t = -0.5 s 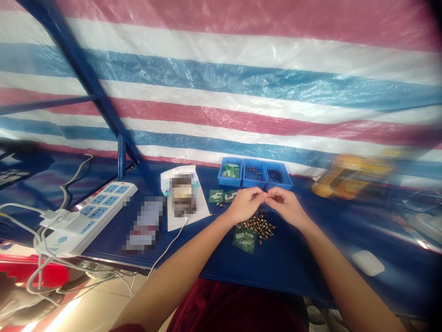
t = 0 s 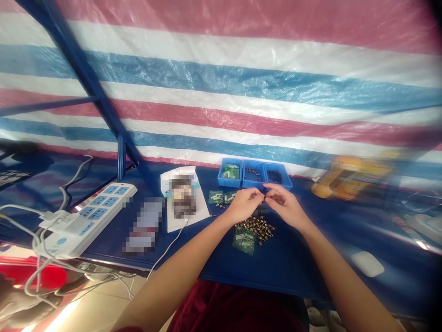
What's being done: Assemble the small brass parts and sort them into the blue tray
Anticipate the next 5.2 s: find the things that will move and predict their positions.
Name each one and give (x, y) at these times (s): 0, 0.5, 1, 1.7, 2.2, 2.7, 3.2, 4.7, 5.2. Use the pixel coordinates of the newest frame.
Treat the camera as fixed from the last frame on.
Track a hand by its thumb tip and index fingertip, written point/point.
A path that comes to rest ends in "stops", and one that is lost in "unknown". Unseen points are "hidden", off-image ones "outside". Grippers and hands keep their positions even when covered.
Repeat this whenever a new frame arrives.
small brass part: hidden hidden hidden hidden hidden (271, 222) (272, 200) (267, 196) (266, 195)
left hand: (263, 195)/(263, 203) (263, 192)/(263, 200) (255, 188)/(256, 192) (253, 189)/(255, 194) (254, 190)/(256, 194) (255, 191)/(257, 195) (267, 201)/(272, 200) (268, 199)/(267, 198) (267, 199)/(268, 199)
right hand: (266, 199)/(264, 192) (268, 195)/(268, 201) (270, 190)/(271, 200) (277, 230)/(275, 226) (275, 227)/(273, 226) (275, 224)/(272, 221) (275, 205)/(274, 206) (270, 194)/(267, 202) (267, 196)/(265, 200)

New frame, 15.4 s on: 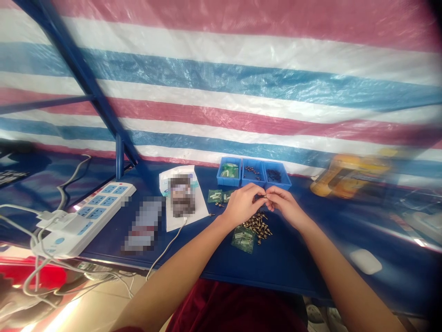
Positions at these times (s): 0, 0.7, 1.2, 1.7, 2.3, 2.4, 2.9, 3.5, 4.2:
left hand: (265, 199)/(264, 198) (267, 201)/(263, 201) (266, 201)/(263, 201) (266, 202)/(263, 202) (266, 202)/(263, 202) (266, 203)/(263, 202) (266, 199)/(263, 200) (252, 182)/(255, 189) (251, 202)/(254, 203)
right hand: (266, 195)/(267, 198) (267, 197)/(268, 201) (267, 197)/(268, 201) (266, 199)/(267, 202) (267, 199)/(267, 202) (267, 199)/(267, 202) (267, 195)/(268, 200) (270, 185)/(270, 183) (259, 210)/(261, 214)

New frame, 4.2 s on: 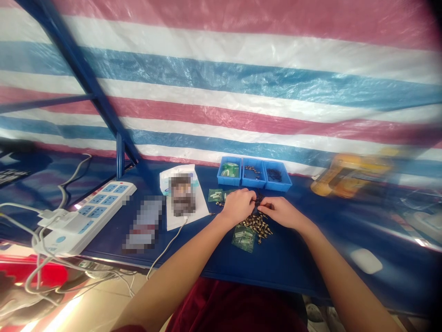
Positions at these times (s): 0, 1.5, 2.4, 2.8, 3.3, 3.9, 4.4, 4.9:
small brass part: hidden (258, 211) (262, 193) stops
left hand: (252, 202)/(254, 203) (252, 197)/(257, 197) (259, 197)/(266, 192) (261, 195)/(264, 195) stops
right hand: (260, 210)/(261, 214) (260, 212)/(261, 214) (263, 196)/(263, 198) (265, 193)/(265, 197) (265, 191)/(268, 200) (264, 193)/(264, 196) (264, 194)/(264, 196) (267, 190)/(268, 202)

